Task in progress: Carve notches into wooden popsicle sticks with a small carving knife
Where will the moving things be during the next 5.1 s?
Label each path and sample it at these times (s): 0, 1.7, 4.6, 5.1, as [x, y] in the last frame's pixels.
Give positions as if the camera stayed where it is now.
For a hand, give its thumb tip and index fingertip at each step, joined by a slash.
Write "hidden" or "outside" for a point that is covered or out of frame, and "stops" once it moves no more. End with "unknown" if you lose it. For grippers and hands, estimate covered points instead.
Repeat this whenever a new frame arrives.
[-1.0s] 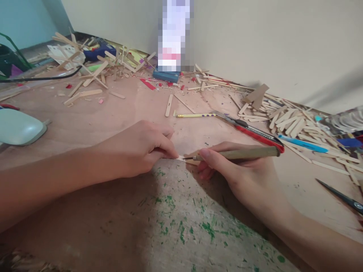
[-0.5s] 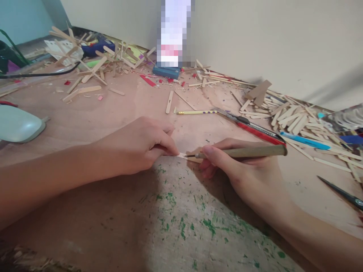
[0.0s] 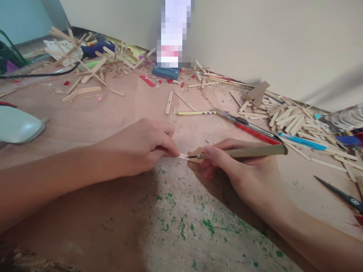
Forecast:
wooden-handled carving knife: [238, 153] [266, 145] hidden [239, 179]
wooden popsicle stick: [187, 157] [181, 178] [184, 176] [184, 176]
left hand: [168, 148]/[181, 159] [180, 171]/[180, 171] [186, 197]/[194, 158] [188, 199]/[195, 156]
right hand: [199, 144]/[205, 161] [240, 153]/[242, 137] unknown

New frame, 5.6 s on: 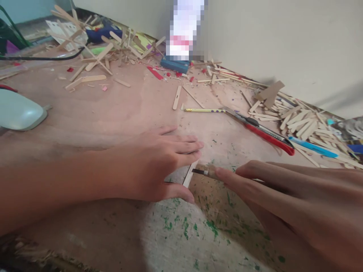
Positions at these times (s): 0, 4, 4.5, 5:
wooden-handled carving knife: [213, 174] [258, 186] hidden hidden
left hand: [191, 198]/[202, 156] [194, 204]/[203, 155] [196, 205]/[204, 154] [195, 198]/[202, 154]
right hand: [251, 192]/[216, 178] [245, 183]/[242, 183] unknown

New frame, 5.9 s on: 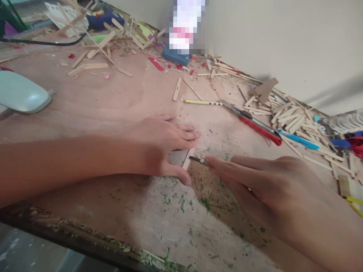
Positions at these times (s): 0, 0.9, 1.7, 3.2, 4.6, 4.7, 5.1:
wooden-handled carving knife: [206, 162] [210, 162] [235, 150] [236, 155] [237, 153] [237, 153] [239, 149]
wooden popsicle stick: [188, 160] [189, 160] [192, 166] [217, 150] [199, 138] [198, 137] [202, 148]
left hand: [190, 184]/[199, 142] [191, 185]/[200, 142] [190, 142]/[187, 150] [205, 141]/[201, 147] [211, 153]/[212, 146] [209, 139]/[214, 140] [202, 131]/[217, 140]
right hand: [225, 173]/[220, 184] [222, 173]/[208, 162] [226, 148]/[213, 144] [232, 156]/[227, 150] [235, 155]/[230, 151] [235, 154]/[230, 151] [232, 147]/[226, 146]

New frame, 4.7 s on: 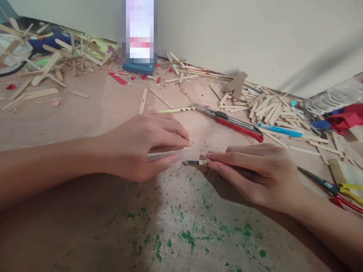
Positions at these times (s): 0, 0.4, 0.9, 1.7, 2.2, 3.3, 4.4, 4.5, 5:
wooden-handled carving knife: [213, 163] [215, 157] [222, 154] [209, 157] [205, 160] [212, 152] [209, 152] stops
wooden popsicle stick: [167, 153] [172, 166] [174, 164] [181, 162] [179, 164] [190, 152] stops
left hand: [179, 154]/[186, 153] [168, 146]/[188, 152] [177, 177]/[191, 148] [188, 182]/[193, 143] [186, 183]/[191, 141] [174, 139]/[178, 151] [173, 140]/[179, 153] stops
right hand: [211, 165]/[205, 162] [207, 157]/[202, 155] [218, 154]/[216, 160] [212, 161]/[201, 157] [206, 163]/[195, 160] [211, 152]/[210, 161] [205, 153]/[201, 153] stops

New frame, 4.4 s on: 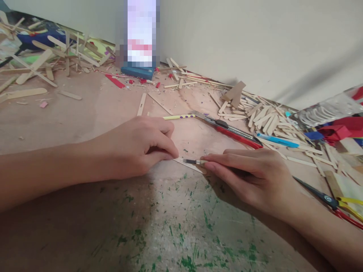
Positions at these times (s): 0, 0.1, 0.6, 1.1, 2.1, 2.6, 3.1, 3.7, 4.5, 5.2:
wooden-handled carving knife: [210, 163] [210, 164] [208, 163] [207, 163] [208, 163] [206, 177] [207, 173] [207, 172] [202, 174] [196, 176]
wooden popsicle stick: [188, 164] [189, 165] [188, 163] [187, 164] [188, 165] [181, 177] [180, 177] [167, 174] [176, 175] [177, 173]
left hand: [172, 149]/[178, 164] [172, 150]/[177, 164] [173, 150]/[179, 165] [173, 150]/[178, 165] [173, 149]/[178, 164] [174, 146]/[179, 159] [175, 147]/[179, 159] [170, 194]/[186, 151] [178, 199]/[192, 149] [178, 195]/[193, 149]
right hand: [206, 164]/[201, 164] [207, 164]/[202, 164] [207, 166]/[202, 165] [205, 165]/[200, 165] [207, 167]/[204, 167] [206, 183]/[198, 177] [209, 177]/[200, 171] [211, 177]/[198, 168] [209, 170]/[204, 179] [207, 181]/[221, 198]

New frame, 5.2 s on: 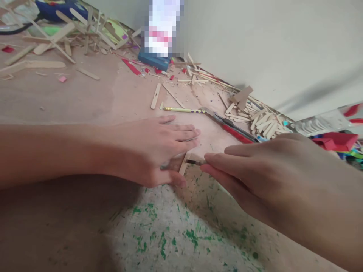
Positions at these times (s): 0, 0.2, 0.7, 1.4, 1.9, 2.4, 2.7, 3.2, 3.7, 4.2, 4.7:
right hand: [218, 169]/[228, 184] [213, 176]/[210, 172] [208, 172]/[202, 162] [213, 174]/[205, 165] [217, 170]/[212, 167] [219, 165]/[212, 167] [213, 168]/[217, 170] [219, 166]/[209, 157] [208, 165]/[201, 157] [208, 169]/[196, 159] [208, 171]/[198, 160]

